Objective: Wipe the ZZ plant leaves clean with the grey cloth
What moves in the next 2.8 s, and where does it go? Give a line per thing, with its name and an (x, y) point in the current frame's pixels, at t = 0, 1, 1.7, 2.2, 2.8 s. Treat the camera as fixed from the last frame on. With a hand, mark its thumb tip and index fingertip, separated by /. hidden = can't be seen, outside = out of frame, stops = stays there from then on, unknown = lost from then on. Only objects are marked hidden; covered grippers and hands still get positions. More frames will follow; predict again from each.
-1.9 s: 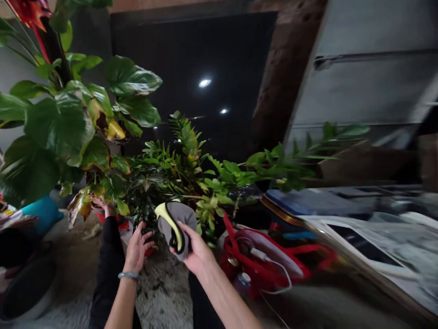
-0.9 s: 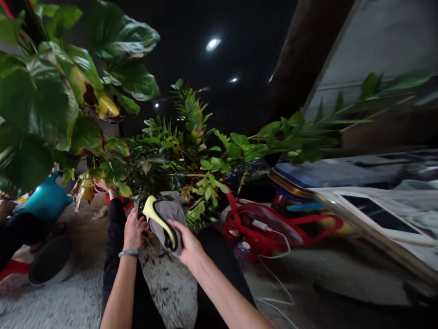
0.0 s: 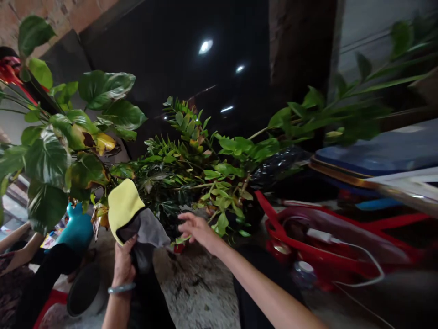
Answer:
grey and yellow cloth: (136, 219) (155, 201) (171, 218) (152, 256) (153, 227)
left hand: (138, 233)/(132, 224) (152, 217)/(148, 204) (159, 228)/(159, 211) (144, 257)/(143, 241) (146, 235)/(145, 225)
right hand: (178, 230)/(177, 221) (182, 210)/(185, 214) (185, 216)/(188, 219) (184, 216)/(188, 220) (187, 214)/(188, 220)

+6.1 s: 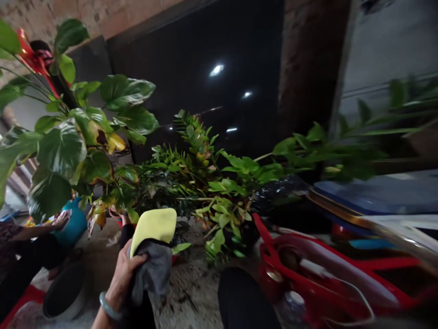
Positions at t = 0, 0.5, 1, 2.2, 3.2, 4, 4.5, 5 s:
grey and yellow cloth: (152, 251) (142, 259) (124, 223) (129, 221) (144, 206) (177, 211) (171, 236) (166, 246)
left hand: (147, 255)/(148, 239) (136, 262)/(136, 248) (119, 234)/(115, 225) (130, 231)/(129, 229) (143, 219)/(139, 214) (165, 210)/(165, 202) (162, 235)/(163, 222) (152, 249)/(153, 228)

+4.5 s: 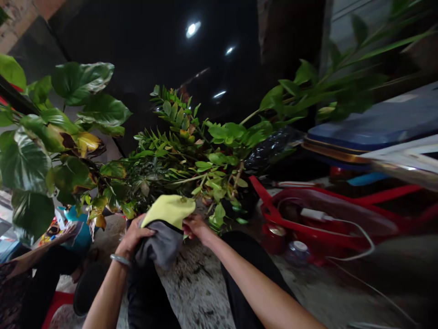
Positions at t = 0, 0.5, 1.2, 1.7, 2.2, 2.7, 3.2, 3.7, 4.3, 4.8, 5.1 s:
grey and yellow cloth: (164, 227) (161, 238) (122, 223) (121, 218) (126, 217) (136, 221) (150, 239) (143, 202) (154, 193) (157, 196) (159, 201)
left hand: (154, 229)/(155, 215) (146, 246)/(146, 223) (120, 233)/(120, 231) (118, 224)/(117, 224) (124, 225)/(123, 224) (132, 232)/(132, 227) (142, 248)/(141, 234) (140, 219)/(134, 206) (149, 208)/(142, 193) (150, 212)/(145, 197) (147, 213)/(144, 197)

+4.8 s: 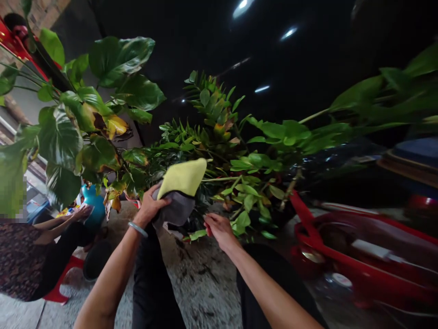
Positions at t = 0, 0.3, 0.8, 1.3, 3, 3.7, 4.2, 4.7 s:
grey and yellow cloth: (179, 189) (182, 194) (175, 193) (169, 205) (139, 196) (190, 225) (193, 213) (184, 225)
left hand: (170, 204)/(166, 188) (168, 204)/(165, 187) (161, 205)/(158, 189) (155, 216)/(153, 200) (140, 201)/(133, 195) (178, 233)/(172, 215) (187, 220)/(183, 204) (173, 232)/(171, 213)

